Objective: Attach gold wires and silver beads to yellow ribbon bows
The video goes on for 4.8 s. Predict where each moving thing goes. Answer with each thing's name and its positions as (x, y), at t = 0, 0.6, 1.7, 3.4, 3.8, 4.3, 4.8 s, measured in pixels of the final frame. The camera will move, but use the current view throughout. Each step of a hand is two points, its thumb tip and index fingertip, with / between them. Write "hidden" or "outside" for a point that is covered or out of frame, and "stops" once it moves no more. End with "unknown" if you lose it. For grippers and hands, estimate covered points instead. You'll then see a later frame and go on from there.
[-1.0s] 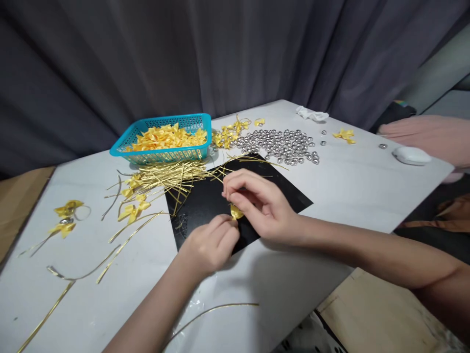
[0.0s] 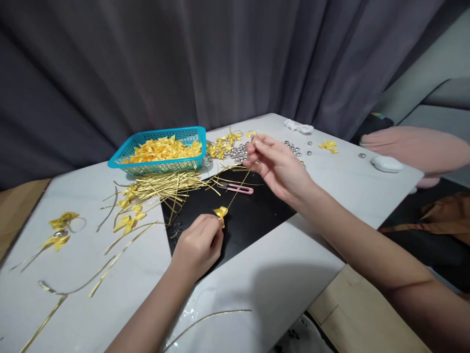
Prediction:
yellow ribbon bow: (221, 216) (223, 239) (223, 239) (223, 239) (223, 239) (223, 227) (224, 216)
thin gold thread: (238, 190) hidden (214, 202) (216, 219) (221, 203) (236, 188) (236, 183)
silver bead: hidden hidden (218, 192) (211, 205) (221, 214) (222, 217) (227, 211)
left hand: (217, 227)/(221, 239) (217, 209)/(218, 218) (217, 208)/(221, 215) (216, 208)/(217, 220) (220, 209)/(222, 218) (225, 218)/(227, 224) (226, 218)/(228, 209)
right hand: (250, 142)/(252, 146) (213, 199)/(211, 202) (216, 188)/(217, 194) (212, 205)/(204, 203) (221, 191)/(213, 193) (259, 141)/(247, 144) (255, 145)/(242, 133)

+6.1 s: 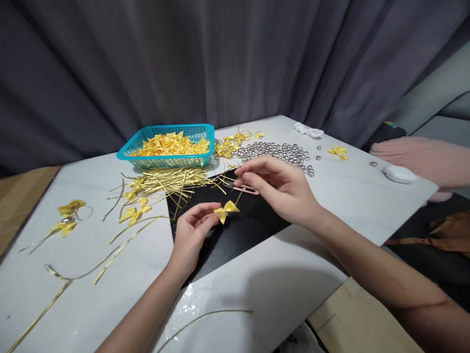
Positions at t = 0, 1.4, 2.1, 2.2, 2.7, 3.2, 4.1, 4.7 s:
yellow ribbon bow: (225, 211) (223, 210) (223, 210) (223, 210) (224, 210) (224, 211) (218, 210) (215, 208)
thin gold thread: (239, 196) hidden hidden hidden hidden hidden (226, 211) hidden
left hand: (225, 212)/(221, 205) (222, 211)/(211, 207) (223, 210)/(210, 208) (223, 210)/(210, 208) (224, 211)/(210, 208) (224, 211)/(210, 208) (220, 210)/(204, 211) (218, 208)/(199, 198)
right hand: (244, 175)/(238, 176) (238, 206)/(234, 211) (239, 207)/(238, 215) (239, 207)/(238, 215) (239, 208)/(237, 215) (239, 210)/(240, 218) (231, 207)/(229, 214) (230, 207)/(226, 210)

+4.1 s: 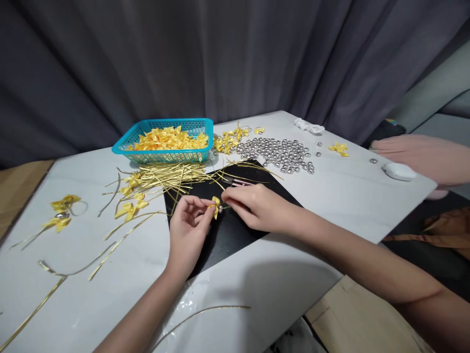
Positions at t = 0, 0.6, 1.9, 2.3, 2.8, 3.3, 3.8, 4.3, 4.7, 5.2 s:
yellow ribbon bow: (216, 206) (214, 204) (207, 201) (211, 204) (213, 198) (216, 197) (219, 199) (217, 199) (224, 208) (229, 209)
silver bead: (220, 209) (220, 212) (215, 212) (218, 209) (218, 213) (219, 217) (219, 221) hidden hidden hidden
left hand: (219, 206)/(202, 207) (216, 204)/(197, 194) (208, 219)/(209, 231) (212, 213)/(199, 212) (207, 215)/(215, 205) (213, 217)/(228, 207) (213, 216)/(224, 211) (215, 216)/(227, 213) (221, 221)/(233, 216) (219, 220)/(231, 215)
right hand: (229, 203)/(227, 210) (228, 203)/(225, 206) (230, 206)/(219, 206) (227, 204)/(222, 205) (224, 207)/(222, 209) (221, 207)/(221, 207) (224, 208)/(222, 213) (222, 202)/(220, 206) (228, 201)/(222, 210) (220, 205)/(219, 210)

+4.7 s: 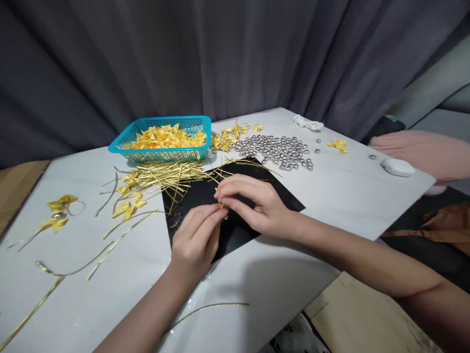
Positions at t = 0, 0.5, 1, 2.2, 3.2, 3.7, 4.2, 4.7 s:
yellow ribbon bow: (222, 206) (228, 206) (233, 207) (229, 210) (212, 204) (211, 204) (213, 202) (217, 203)
thin gold thread: hidden hidden (238, 196) (244, 193) (227, 198) (221, 197) (230, 214) hidden
silver bead: hidden hidden hidden (232, 214) (219, 203) (214, 205) stops
left hand: (219, 219)/(231, 213) (218, 218)/(229, 213) (224, 223)/(238, 220) (228, 217)/(228, 219) (214, 199)/(212, 201) (213, 199)/(208, 202) (212, 199)/(206, 198) (217, 200)/(207, 200)
right hand: (225, 198)/(220, 207) (218, 202)/(217, 208) (237, 184)/(234, 194) (245, 160)/(247, 172) (222, 206)/(215, 200) (220, 210)/(220, 210) (223, 209)/(216, 209) (228, 200)/(220, 188)

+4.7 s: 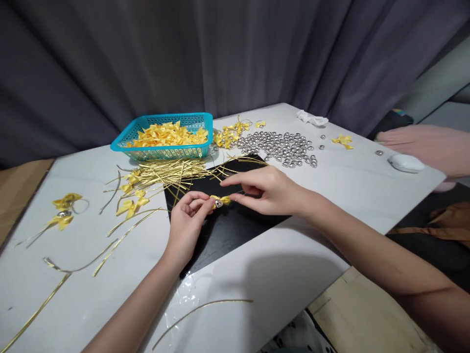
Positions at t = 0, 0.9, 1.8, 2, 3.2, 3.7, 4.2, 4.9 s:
yellow ribbon bow: (220, 201) (222, 202) (219, 202) (218, 201) (223, 200) (222, 207) (241, 233) (224, 210)
thin gold thread: hidden hidden (232, 199) hidden hidden (242, 194) (246, 195) (221, 202)
silver bead: (219, 204) (223, 206) (219, 206) hidden hidden hidden (241, 238) hidden
left hand: (220, 198)/(209, 198) (220, 199)/(209, 197) (218, 199)/(211, 196) (220, 203)/(209, 190) (222, 203)/(218, 206) (222, 208)/(215, 213) (241, 236)/(233, 225) (222, 205)/(211, 206)
right hand: (231, 197)/(222, 186) (218, 217)/(230, 209) (226, 209)/(226, 208) (225, 205)/(227, 207) (226, 196)/(230, 202) (233, 175)/(227, 177) (242, 151)/(241, 154) (225, 208)/(222, 202)

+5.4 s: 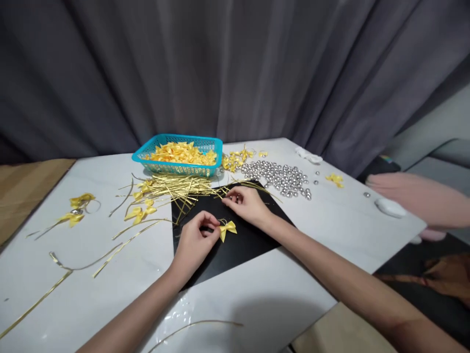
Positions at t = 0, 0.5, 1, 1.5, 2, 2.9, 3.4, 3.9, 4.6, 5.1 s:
yellow ribbon bow: (227, 229) (220, 236) stops
gold wire strip: hidden (218, 198) (225, 211) (205, 223) (217, 207) (208, 208) (212, 212) (215, 228) (225, 235) (209, 220)
left hand: (223, 227)/(220, 225) (216, 211)/(219, 212) (202, 210)/(209, 201) (202, 210)/(207, 207) (203, 214)/(203, 206) (191, 201)/(202, 195) (192, 203)/(204, 194) (198, 204)/(210, 201) (202, 207)/(216, 207) (198, 206)/(211, 198)
right hand: (224, 199)/(227, 200) (220, 202)/(215, 192) (232, 211)/(225, 211) (230, 199)/(226, 199) (228, 199)/(224, 197) (226, 200)/(223, 204) (230, 194)/(233, 192) (213, 227)/(209, 222) (214, 235)/(204, 236) (214, 219)/(213, 226)

